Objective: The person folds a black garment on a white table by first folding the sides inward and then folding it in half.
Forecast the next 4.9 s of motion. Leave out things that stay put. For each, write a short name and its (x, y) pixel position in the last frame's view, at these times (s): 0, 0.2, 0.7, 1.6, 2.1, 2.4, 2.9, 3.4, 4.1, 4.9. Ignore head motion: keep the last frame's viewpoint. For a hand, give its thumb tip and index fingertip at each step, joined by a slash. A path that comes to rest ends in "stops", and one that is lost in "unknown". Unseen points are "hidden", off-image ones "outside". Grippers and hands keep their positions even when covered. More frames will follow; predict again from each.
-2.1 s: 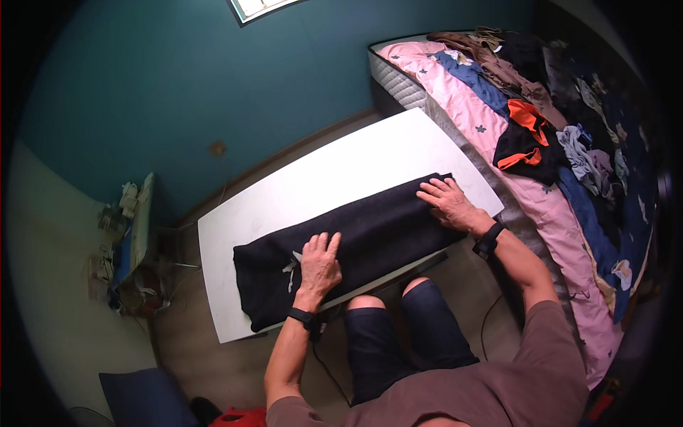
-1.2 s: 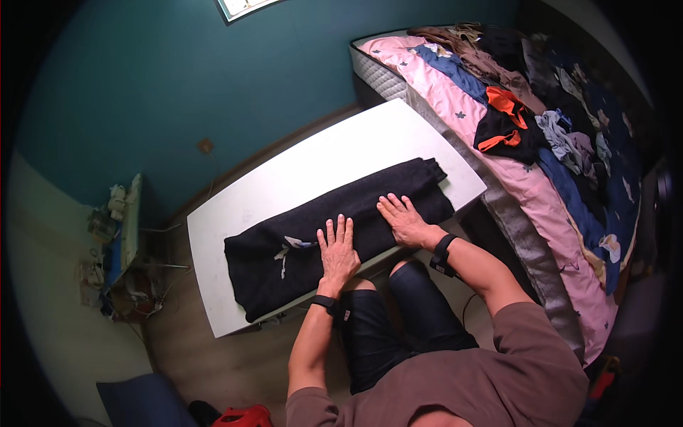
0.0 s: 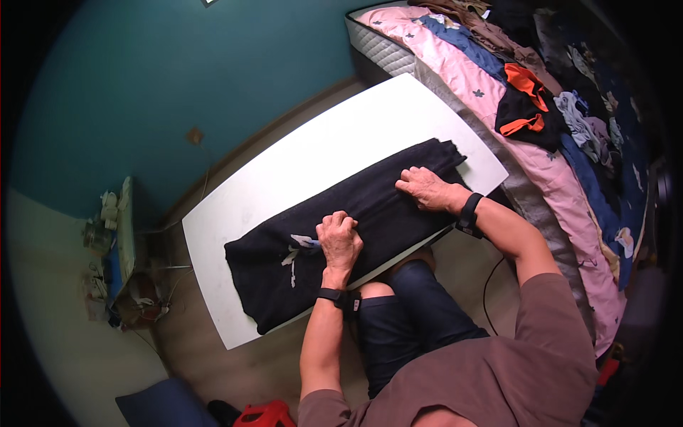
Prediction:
black knit garment: (347, 227) (348, 225) (350, 224) (350, 224) (350, 224) (350, 224) (350, 224) (350, 224) (355, 225) (361, 248)
left hand: (350, 227)/(353, 225) (352, 232)/(351, 217) (337, 224)/(310, 208) (332, 224)/(306, 210) (334, 222)/(306, 208) (328, 227)/(304, 211) unknown
right hand: (414, 194)/(404, 189) (415, 194)/(403, 187) (329, 223)/(322, 200) (330, 221)/(324, 196) (414, 157)/(421, 134) (323, 236)/(312, 210) (416, 169)/(414, 148) (419, 181)/(410, 157) (425, 170)/(410, 161) (458, 218)/(446, 200)

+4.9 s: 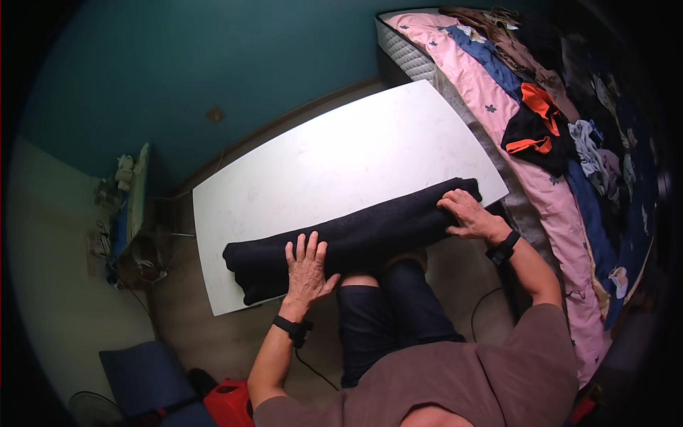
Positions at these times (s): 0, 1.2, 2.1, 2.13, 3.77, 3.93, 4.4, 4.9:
black knit garment: (352, 239) (352, 242) (338, 210) (337, 211) (344, 208) (344, 205) (345, 202) (349, 201)
left hand: (333, 274)/(323, 243) (322, 252)/(338, 250) (313, 245)/(324, 234) (313, 246)/(321, 236) (319, 263)/(324, 258) (319, 265)/(322, 257) (313, 249)/(318, 241) (312, 249)/(318, 239)
right hand: (450, 226)/(440, 206) (428, 223)/(422, 205) (436, 197)/(422, 175) (433, 196)/(421, 175) (401, 154)/(389, 138) (415, 155)/(405, 128) (448, 169)/(454, 160) (454, 166)/(457, 152)

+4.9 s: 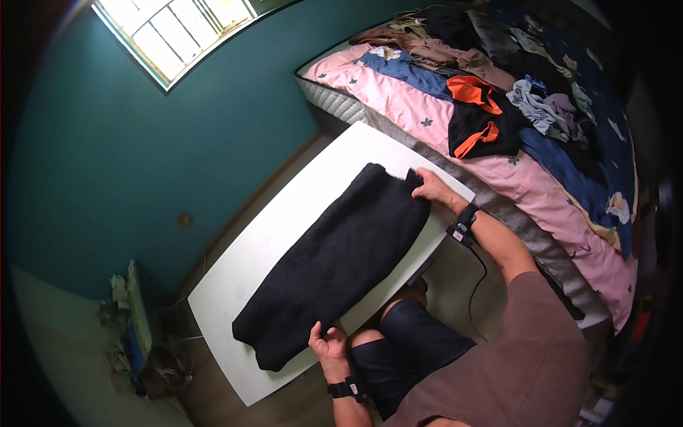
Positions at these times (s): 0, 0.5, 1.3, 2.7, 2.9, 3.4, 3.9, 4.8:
left hand: (311, 323)/(314, 312) (312, 340)/(326, 333) (300, 291)/(283, 276) (292, 293)/(275, 278) (291, 293)/(274, 279) (302, 284)/(284, 271) (280, 328)/(258, 317) (320, 308)/(295, 299)
right hand: (414, 193)/(412, 178) (418, 188)/(417, 160) (367, 192)/(357, 189) (366, 235)/(355, 213) (391, 200)/(386, 179) (318, 296)/(301, 273) (395, 217)/(385, 197) (347, 284)/(330, 269)

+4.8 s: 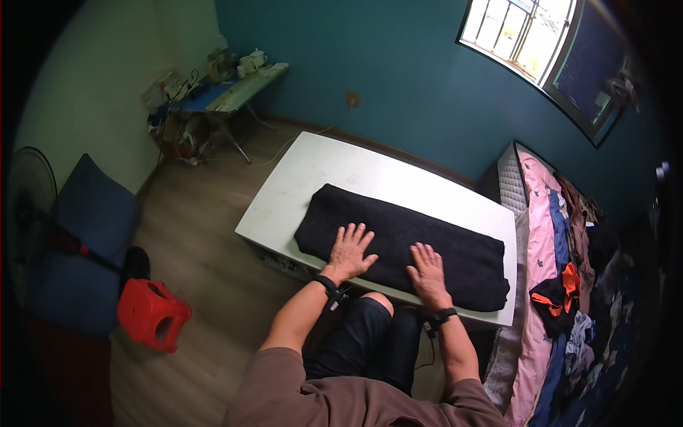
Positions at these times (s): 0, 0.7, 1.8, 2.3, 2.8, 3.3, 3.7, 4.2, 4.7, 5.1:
left hand: (374, 257)/(370, 232) (362, 243)/(356, 220) (350, 218)/(341, 194) (352, 217)/(343, 192) unknown
right hand: (409, 268)/(415, 248) (468, 281)/(481, 264) (489, 268)/(500, 257) (383, 225)/(388, 201) (481, 252)/(489, 240) (485, 259)/(495, 249) (482, 257)/(492, 248) (439, 240)/(448, 224) (475, 259)/(483, 243) (464, 260)/(474, 243)

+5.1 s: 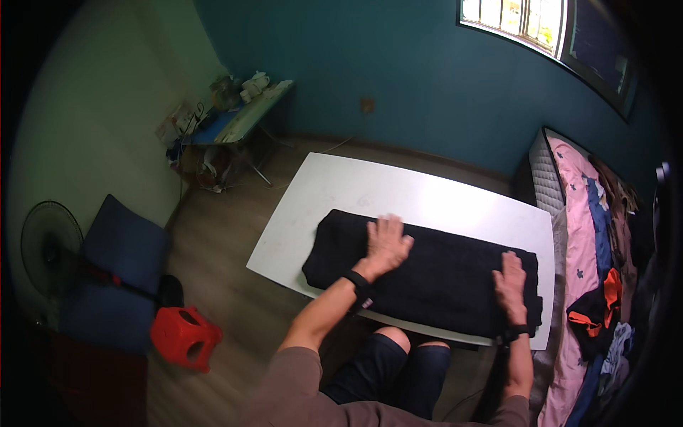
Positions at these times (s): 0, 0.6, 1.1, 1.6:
left hand: (409, 240)/(398, 220) (374, 256)/(372, 229) (429, 288)/(430, 261) (354, 267)/(351, 245)
right hand: (496, 275)/(507, 255) (494, 289)/(504, 266) (464, 292)/(474, 269) (500, 306)/(509, 287)

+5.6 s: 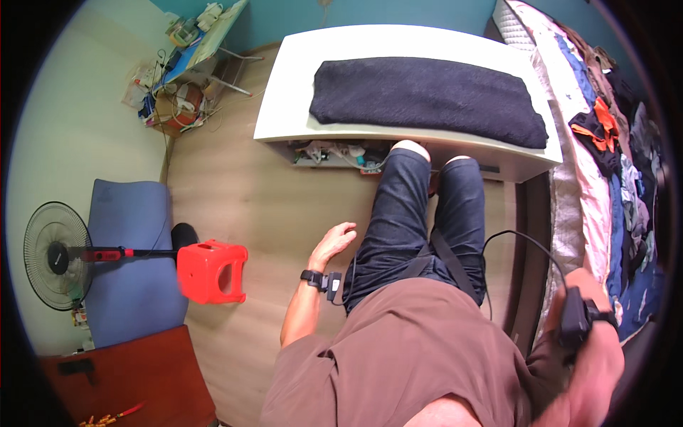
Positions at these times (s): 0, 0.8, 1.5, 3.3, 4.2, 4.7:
left hand: (354, 233)/(353, 225) (378, 131)/(375, 108) (366, 118)/(356, 96) (380, 77)/(367, 63) (348, 112)/(338, 96) (429, 121)/(424, 94)
right hand: outside (466, 147)/(464, 121) (505, 137)/(512, 118) (498, 98)/(501, 81) (508, 129)/(512, 113) (445, 127)/(440, 104)

